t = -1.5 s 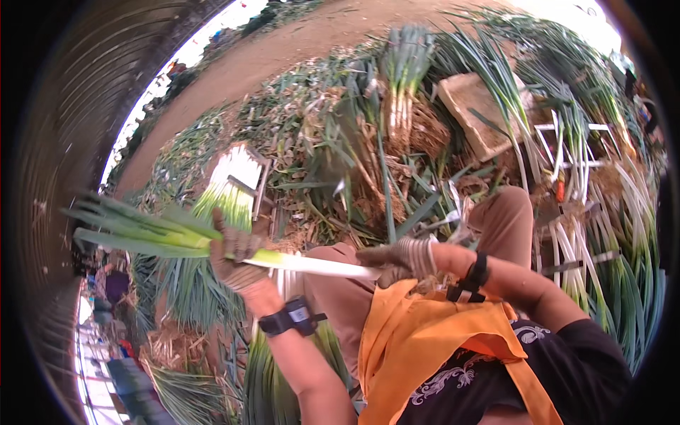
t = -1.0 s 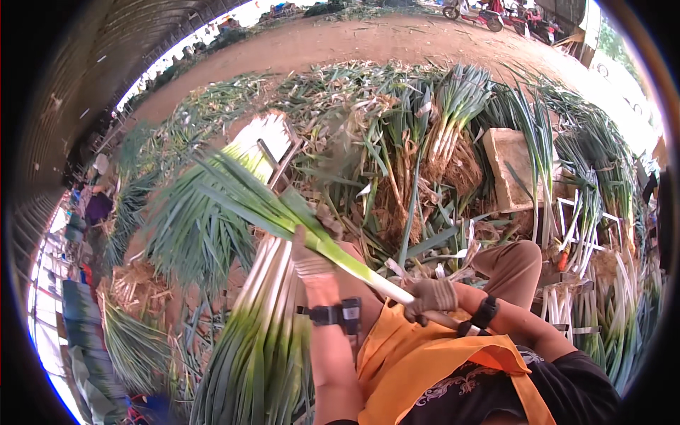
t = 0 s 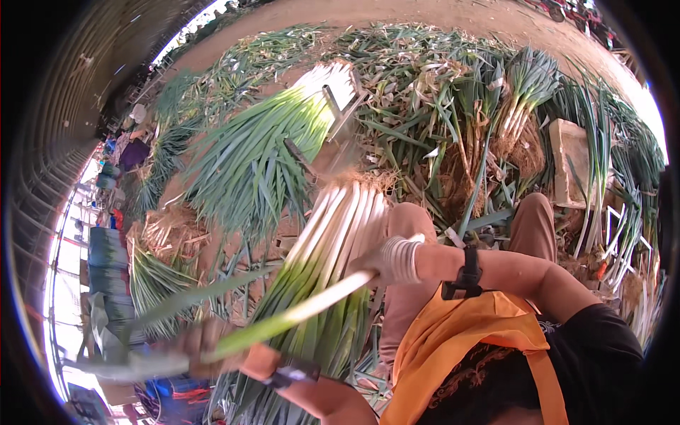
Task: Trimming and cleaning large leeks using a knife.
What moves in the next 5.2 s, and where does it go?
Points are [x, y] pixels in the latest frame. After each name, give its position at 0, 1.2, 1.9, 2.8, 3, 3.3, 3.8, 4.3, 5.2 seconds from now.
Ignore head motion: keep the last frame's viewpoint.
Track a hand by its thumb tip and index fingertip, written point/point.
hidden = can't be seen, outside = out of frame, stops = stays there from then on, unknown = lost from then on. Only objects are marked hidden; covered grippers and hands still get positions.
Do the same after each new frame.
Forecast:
long peeled leek with a curved white stalk: [260, 331] [318, 289] [255, 286] [284, 280] [284, 277] [288, 278] [291, 279] stops
left hand: [189, 348]/[192, 338] [275, 331]/[258, 320] [254, 302]/[247, 297] [279, 295]/[270, 295] [280, 294]/[272, 297] [287, 294]/[278, 297] [295, 296]/[286, 296] [288, 289]/[283, 289] [285, 290]/[282, 291]
right hand: [368, 284]/[363, 272] [357, 230]/[349, 227] [290, 287]/[281, 271] [295, 290]/[294, 278] [300, 280]/[293, 270] [326, 224]/[311, 215] [338, 214]/[331, 217] [331, 215]/[326, 215] [320, 222]/[314, 220]

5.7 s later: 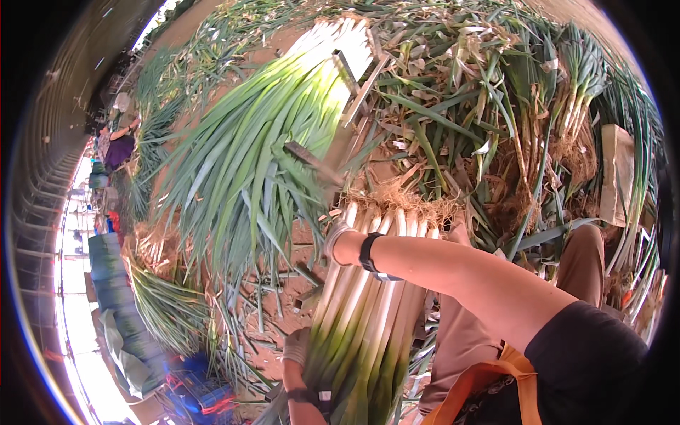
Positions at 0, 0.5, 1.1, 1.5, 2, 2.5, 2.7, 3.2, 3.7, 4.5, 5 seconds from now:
long peeled leek with a curved white stalk: [317, 324] [320, 320] [318, 331] [315, 331] [306, 342] [305, 340] [308, 336] [309, 338] [313, 338] [306, 349] [303, 343]
left hand: [305, 330]/[305, 334] [312, 337]/[311, 334] [323, 340]/[317, 334] [315, 338]/[310, 340] [308, 350]/[300, 351] [309, 351]/[304, 354] [307, 349]/[302, 354] [302, 349]/[301, 351] [308, 347]/[306, 354] [287, 398]/[284, 397] [278, 369]/[272, 367]
right hand: [350, 261]/[339, 255] [353, 254]/[347, 250] [349, 245]/[342, 244] [346, 246]/[340, 245] [345, 245]/[338, 244] [343, 256]/[337, 249] [343, 256]/[333, 254] [339, 266]/[335, 259] [335, 282]/[334, 274] stops

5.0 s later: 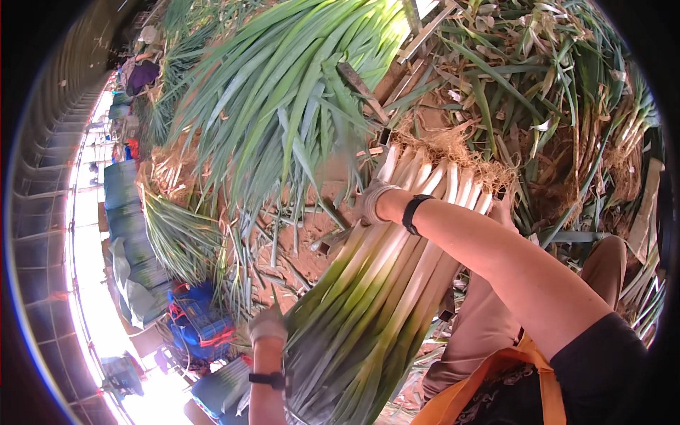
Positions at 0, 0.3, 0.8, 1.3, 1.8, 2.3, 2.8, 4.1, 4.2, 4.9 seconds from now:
long peeled leek with a curved white stalk: [320, 287] [332, 282] [336, 276] [328, 286] [330, 290] [323, 296] [325, 296] [336, 275] [338, 276] [342, 256]
left hand: [287, 312]/[280, 308] [325, 283]/[325, 280] [331, 280]/[327, 279] [301, 300]/[305, 311] [307, 302]/[310, 303] [296, 313]/[299, 322] [290, 345]/[291, 345] [338, 278]/[333, 276] [339, 279]/[334, 276] [332, 270]/[332, 262]
right hand: [365, 222]/[366, 212] [368, 223]/[365, 213] [370, 222]/[361, 217] [370, 221]/[359, 204] [369, 224]/[358, 217] [370, 223]/[357, 203] [369, 226]/[359, 217] [367, 227]/[360, 215] [367, 228]/[360, 215] [391, 189]/[382, 174]

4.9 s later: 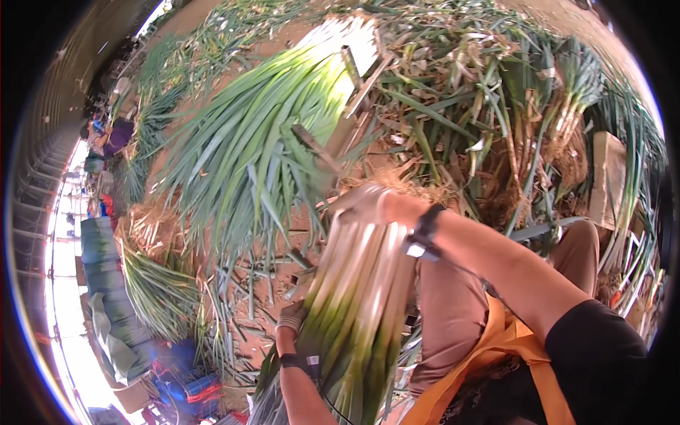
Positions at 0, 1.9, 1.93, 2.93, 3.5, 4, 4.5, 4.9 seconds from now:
slender leek with brownish outer skin: hidden hidden hidden [493, 129] [489, 131] [533, 196] [554, 173] [580, 220]
left hand: [307, 306]/[306, 299] [273, 282]/[269, 281] [280, 273]/[277, 272] [504, 185]/[499, 182] [494, 186]/[493, 181] [522, 186]/[518, 188] [536, 247]/[532, 237] [580, 199]/[578, 195]
right hand: [348, 220]/[340, 210] [512, 249]/[510, 246] [514, 242]/[512, 239] [478, 167]/[476, 174] [475, 166]/[473, 169] [531, 300]/[528, 297] [557, 299]/[554, 287] [550, 330]/[546, 318]

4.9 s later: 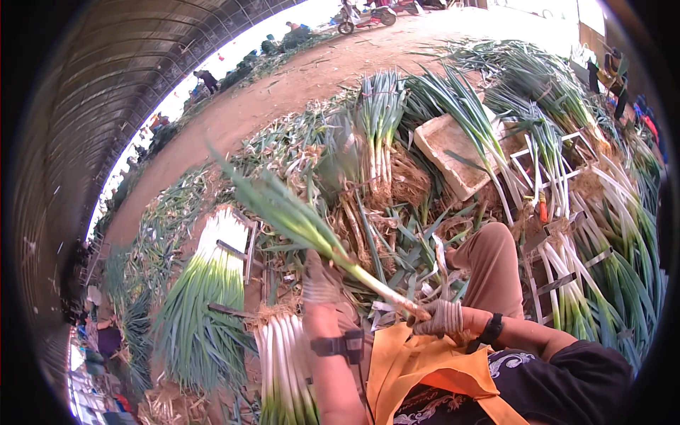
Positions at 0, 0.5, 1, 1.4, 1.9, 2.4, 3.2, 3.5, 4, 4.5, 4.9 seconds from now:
slender leek with brownish outer skin: [338, 257] [330, 247] [330, 250] [335, 252] [353, 252] [361, 246] [345, 269] [354, 271] [355, 274] [355, 277] [341, 276]
left hand: [313, 253]/[326, 246] [311, 233]/[312, 233] [316, 235]/[321, 234] [321, 233]/[322, 238] [354, 255]/[351, 241] [358, 261]/[362, 256] [333, 245]/[333, 234] [340, 248]/[336, 235] [346, 251]/[335, 238] [340, 268]/[344, 237] [324, 255]/[324, 234]
right hand: [413, 331]/[410, 324] [336, 239]/[336, 244] [378, 261]/[373, 255] [364, 304]/[364, 300] [491, 230]/[481, 210] [409, 313]/[403, 312] [399, 313]/[399, 301] [409, 300]/[404, 310] [400, 304]/[396, 301] [399, 297]/[397, 303] [408, 302]/[409, 298]

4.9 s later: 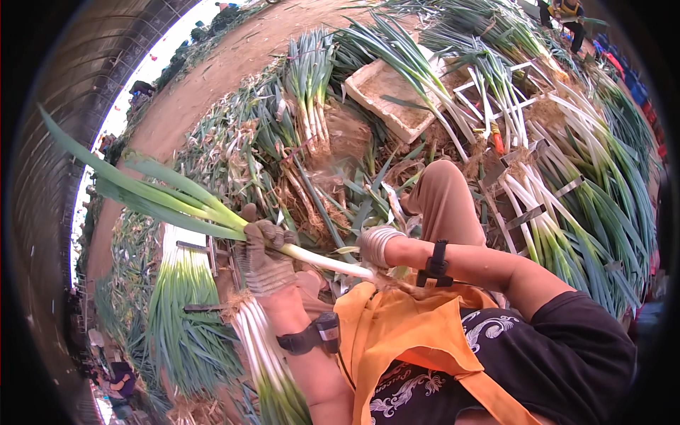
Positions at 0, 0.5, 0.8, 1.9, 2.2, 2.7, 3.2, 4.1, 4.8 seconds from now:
slender leek with brownish outer skin: [278, 245] [202, 273] [206, 271] [246, 276] [283, 159] [420, 98] [397, 102] stops
thick leek with dirty skin and broad leaves: hidden hidden hidden hidden hidden hidden hidden [299, 164] [310, 196]
strip of pale leek skin: [348, 250] [370, 266] [396, 278] [380, 191] hidden hidden hidden hidden hidden
left hand: [247, 230]/[248, 207] [156, 240]/[160, 231] [175, 242]/[183, 250] [225, 254]/[230, 257] [275, 145]/[277, 145] [340, 243]/[338, 236] [309, 243]/[310, 239] [311, 234]/[311, 233] [295, 193]/[310, 189]
right hand: [366, 258]/[367, 253] [377, 271]/[375, 267] [376, 265]/[371, 262] [395, 214]/[397, 205] [368, 230]/[364, 222] [413, 130]/[412, 129] [341, 210]/[347, 216] [329, 219]/[337, 223] [353, 282]/[354, 280]

